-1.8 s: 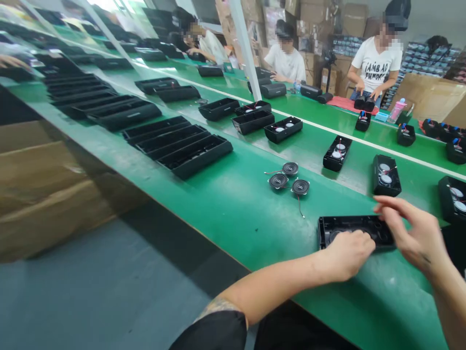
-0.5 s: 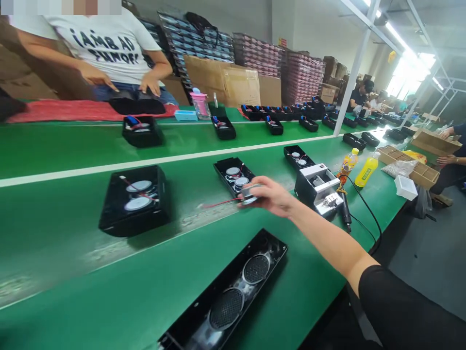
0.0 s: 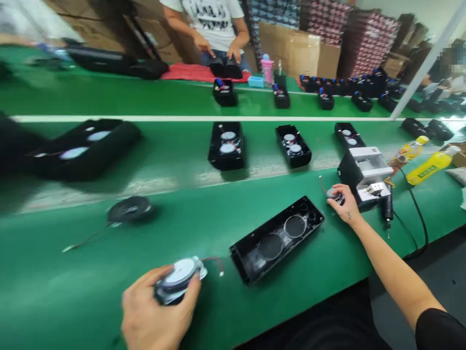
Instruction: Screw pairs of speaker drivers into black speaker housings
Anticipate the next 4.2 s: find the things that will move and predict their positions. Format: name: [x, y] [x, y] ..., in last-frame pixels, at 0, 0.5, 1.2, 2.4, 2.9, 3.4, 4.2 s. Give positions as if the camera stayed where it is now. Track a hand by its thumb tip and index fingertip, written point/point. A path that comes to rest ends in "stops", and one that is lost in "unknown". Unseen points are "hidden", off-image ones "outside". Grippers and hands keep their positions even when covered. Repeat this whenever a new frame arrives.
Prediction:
round speaker driver with red wire: [178, 278] [184, 284] [266, 245] [271, 243] [272, 245] [275, 246] [315, 225]
round speaker driver with red wire: [336, 197] [341, 198] [304, 223] [311, 233] [312, 235] [317, 235] [312, 238]
left hand: [192, 263]/[176, 261] [187, 290]/[186, 271] [266, 253]/[266, 236] [269, 250]/[268, 240] [269, 251]/[268, 242] [268, 249]/[269, 239] [266, 267]/[258, 230]
right hand: [327, 192]/[332, 190] [336, 203]/[336, 194] [305, 228]/[291, 218] [299, 229]/[291, 221] [297, 229]/[291, 222] [299, 229]/[292, 223] [318, 201]/[307, 196]

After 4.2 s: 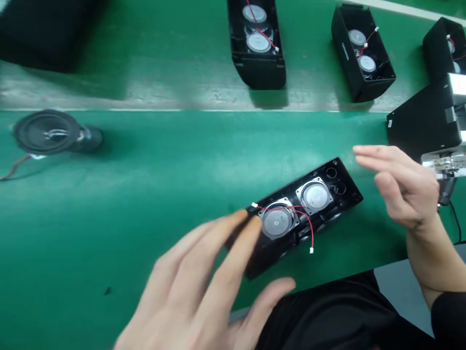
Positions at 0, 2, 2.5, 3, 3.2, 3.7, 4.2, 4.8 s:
black electric screwdriver with yellow bands: [446, 190] outside outside outside outside outside outside outside
left hand: [276, 260]/[262, 214] [339, 216]/[352, 200] [345, 217]/[357, 201] [348, 218]/[357, 201] [349, 218]/[356, 200] [348, 218]/[355, 201] [345, 218]/[354, 200] [345, 215]/[356, 199]
right hand: [364, 179]/[344, 166] outside outside unknown

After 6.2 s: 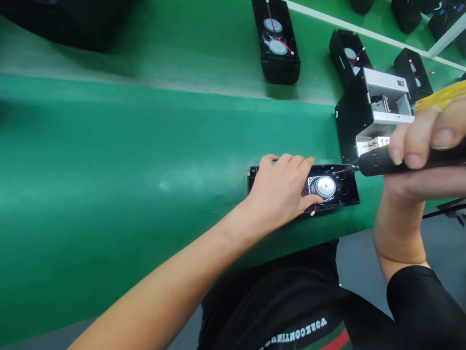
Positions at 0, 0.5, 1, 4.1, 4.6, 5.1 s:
black electric screwdriver with yellow bands: hidden [366, 128] [349, 132] hidden outside outside
left hand: [316, 196]/[309, 164] [324, 196]/[307, 175] [322, 194]/[307, 175] unknown

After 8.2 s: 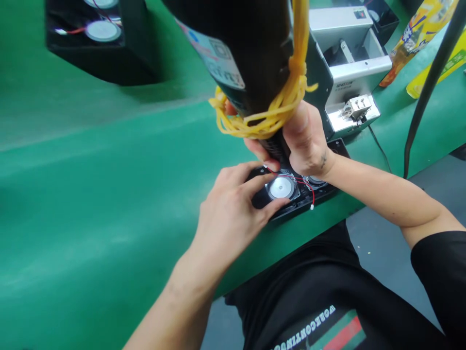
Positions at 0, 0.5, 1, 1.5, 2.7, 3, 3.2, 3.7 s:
black speaker housing: [291, 185] [291, 185] [291, 185] [291, 185] [300, 179] stops
black electric screwdriver with yellow bands: [255, 68] outside outside outside hidden hidden hidden [149, 110]
left hand: [282, 193]/[276, 178] [282, 192]/[274, 178] [273, 218]/[276, 192] [266, 214]/[274, 192] [285, 194]/[253, 158] [288, 196]/[258, 171] stops

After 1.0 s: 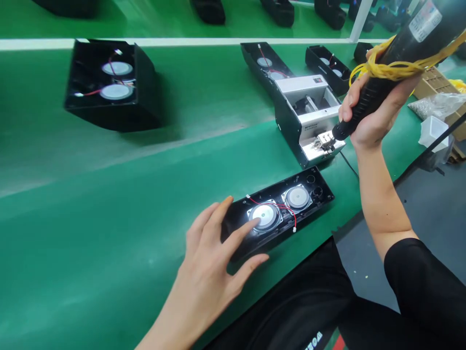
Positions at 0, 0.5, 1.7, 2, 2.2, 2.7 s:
black speaker housing: [273, 214] [273, 214] [282, 207] stops
black electric screwdriver with yellow bands: [397, 63] [393, 65] [223, 160] [109, 223] [131, 200] [161, 175]
left hand: [258, 249]/[260, 222] [251, 246]/[258, 222] [270, 223]/[237, 192] [272, 225]/[242, 204] stops
right hand: [421, 57]/[354, 102] [415, 68]/[356, 103] unknown

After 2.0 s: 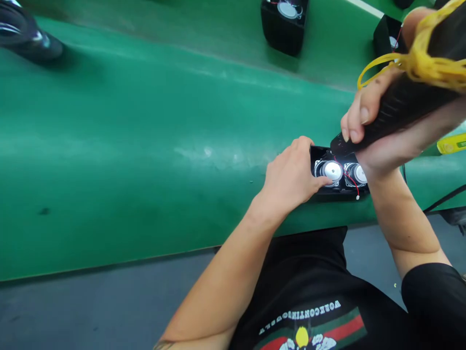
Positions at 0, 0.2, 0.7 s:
black electric screwdriver with yellow bands: [411, 92] [392, 88] [383, 85]

